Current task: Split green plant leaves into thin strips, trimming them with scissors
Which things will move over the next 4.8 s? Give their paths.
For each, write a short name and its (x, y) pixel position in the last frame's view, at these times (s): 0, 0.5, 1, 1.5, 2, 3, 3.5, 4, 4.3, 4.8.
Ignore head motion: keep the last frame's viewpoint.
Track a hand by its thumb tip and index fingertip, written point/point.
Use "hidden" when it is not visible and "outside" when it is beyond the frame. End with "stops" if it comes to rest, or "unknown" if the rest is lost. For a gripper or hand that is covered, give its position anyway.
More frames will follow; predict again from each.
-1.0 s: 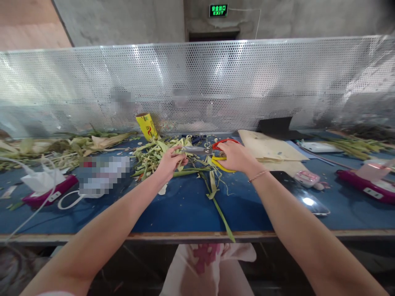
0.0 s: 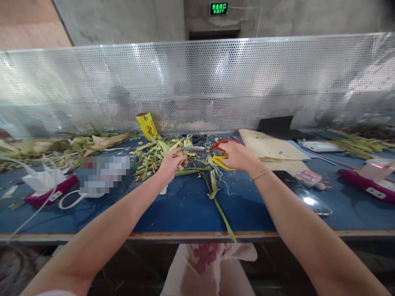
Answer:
scissors with red and yellow handles: (212, 150) (213, 150) (213, 149) (213, 150) (212, 151) (212, 151) (216, 148) (216, 146) (217, 146) (215, 143)
left hand: (187, 156)/(185, 150) (188, 155)/(184, 148) (187, 154)/(180, 150) (186, 154)/(180, 152) (186, 155)/(180, 152) (187, 155)/(180, 151) (185, 154)/(182, 149) (184, 153)/(182, 152) (178, 145)/(183, 150) (185, 149)/(194, 154)
right hand: (217, 158)/(217, 151) (219, 158)/(219, 149) (218, 157)/(219, 148) (219, 158)/(219, 151) (217, 158)/(219, 157) (217, 159)/(222, 159) (220, 154)/(224, 154) (219, 153)/(220, 149) (219, 154)/(221, 151) (198, 157)/(207, 151)

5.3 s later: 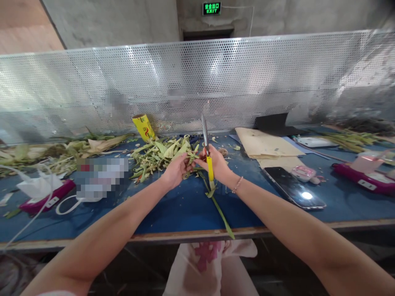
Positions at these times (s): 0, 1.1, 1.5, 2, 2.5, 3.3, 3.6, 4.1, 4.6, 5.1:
scissors with red and yellow handles: (207, 150) (205, 152) (206, 151) (205, 152) (205, 152) (210, 146) (216, 143) (208, 146) stops
short plant piece with split leaf strips: (191, 158) (178, 151) (179, 157) (180, 159) (181, 160) (183, 156) (181, 154) (191, 155) (197, 161) (198, 162)
left hand: (188, 153)/(195, 157) (182, 151)/(182, 153) (179, 154)/(178, 151) (182, 156)/(182, 154) (185, 157)/(186, 155) (182, 152)/(185, 151) (184, 153)/(181, 150) (193, 161)/(187, 152) (200, 168)/(197, 161) (199, 168)/(198, 159)
right hand: (194, 161)/(204, 155) (202, 159)/(208, 152) (207, 156)/(214, 148) (208, 156)/(210, 148) (211, 156)/(213, 154) (207, 154)/(213, 146) (208, 148)/(215, 148) (195, 159)/(204, 153) (197, 156)/(206, 154) (198, 158)/(207, 154)

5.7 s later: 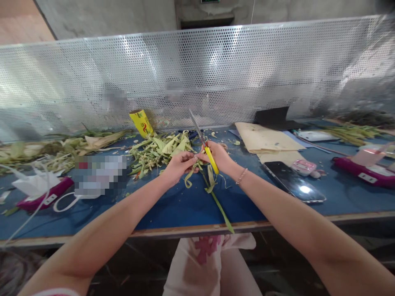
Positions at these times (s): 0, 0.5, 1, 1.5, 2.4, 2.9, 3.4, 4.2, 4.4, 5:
scissors with red and yellow handles: (205, 143) (206, 143) (206, 143) (209, 140) (207, 141) (200, 150) (205, 145) stops
short plant piece with split leaf strips: (193, 165) (192, 160) (192, 159) (193, 158) (190, 157) (178, 152) (173, 149) stops
left hand: (199, 158)/(196, 159) (194, 154)/(190, 155) (193, 154)/(189, 155) (195, 154)/(191, 152) (191, 152)/(189, 152) (177, 143)/(174, 146) (172, 144)/(171, 146) (173, 146)/(172, 144) (174, 147)/(174, 144) (176, 148)/(175, 145)
right hand: (194, 157)/(203, 152) (194, 156)/(202, 150) (196, 155)/(202, 150) (197, 152)/(204, 149) (193, 151)/(203, 149) (194, 157)/(202, 160) (203, 155)/(209, 145) (206, 155)/(210, 144) (204, 155)/(210, 144) (209, 152)/(211, 146)

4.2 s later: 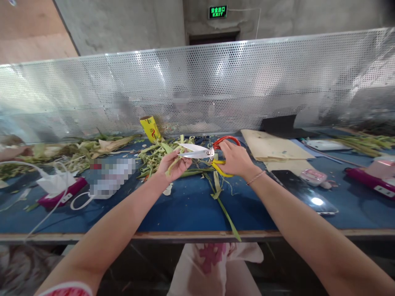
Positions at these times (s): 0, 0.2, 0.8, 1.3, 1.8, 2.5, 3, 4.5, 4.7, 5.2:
scissors with red and yellow handles: (212, 154) (212, 154) (212, 152) (218, 147) (213, 151) (211, 153) stops

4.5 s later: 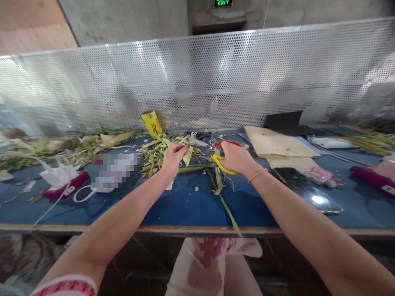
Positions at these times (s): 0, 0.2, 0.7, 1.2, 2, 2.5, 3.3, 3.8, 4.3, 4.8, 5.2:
scissors with red and yellow handles: (214, 148) (214, 148) (212, 149) (212, 150) (212, 150) (219, 142) (220, 142) (217, 145) (217, 144) (224, 139) (219, 141)
short plant piece with split leaf strips: (188, 151) (188, 151) (187, 152) (187, 152) (188, 152) (189, 156) (201, 159) (199, 159) (200, 158) (208, 159) (207, 161)
left hand: (189, 148)/(185, 146) (189, 149)/(187, 146) (189, 149)/(189, 146) (190, 149)/(188, 146) (190, 149)/(188, 146) (192, 151)/(189, 147) (205, 159)/(203, 156) (198, 159)/(200, 155) (200, 159)/(200, 154) (207, 163)/(205, 160) (206, 161)/(203, 160)
right hand: (212, 157)/(221, 151) (211, 158)/(220, 151) (211, 159)/(218, 152) (210, 160)/(218, 154) (211, 158)/(222, 158) (210, 153)/(216, 153) (203, 152)/(215, 149) (203, 159)/(213, 153) (203, 158)/(213, 153) (209, 149)/(219, 148) (206, 153)/(215, 150)

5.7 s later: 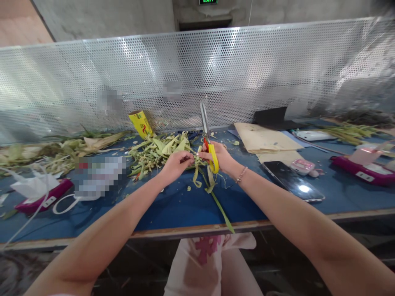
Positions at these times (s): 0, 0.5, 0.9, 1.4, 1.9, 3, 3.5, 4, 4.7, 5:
scissors with red and yellow handles: (207, 140) (213, 135) (209, 150) stops
short plant piece with split leaf strips: (197, 162) (190, 158) (178, 152) stops
left hand: (195, 162)/(194, 163) (192, 154)/(189, 155) (179, 149)/(177, 149) (182, 151)/(180, 152) stops
right hand: (196, 155)/(205, 151) (203, 148)/(213, 146) (205, 159)/(214, 156) (202, 162)/(212, 161) (202, 163)/(214, 162) (205, 160)/(214, 156) stops

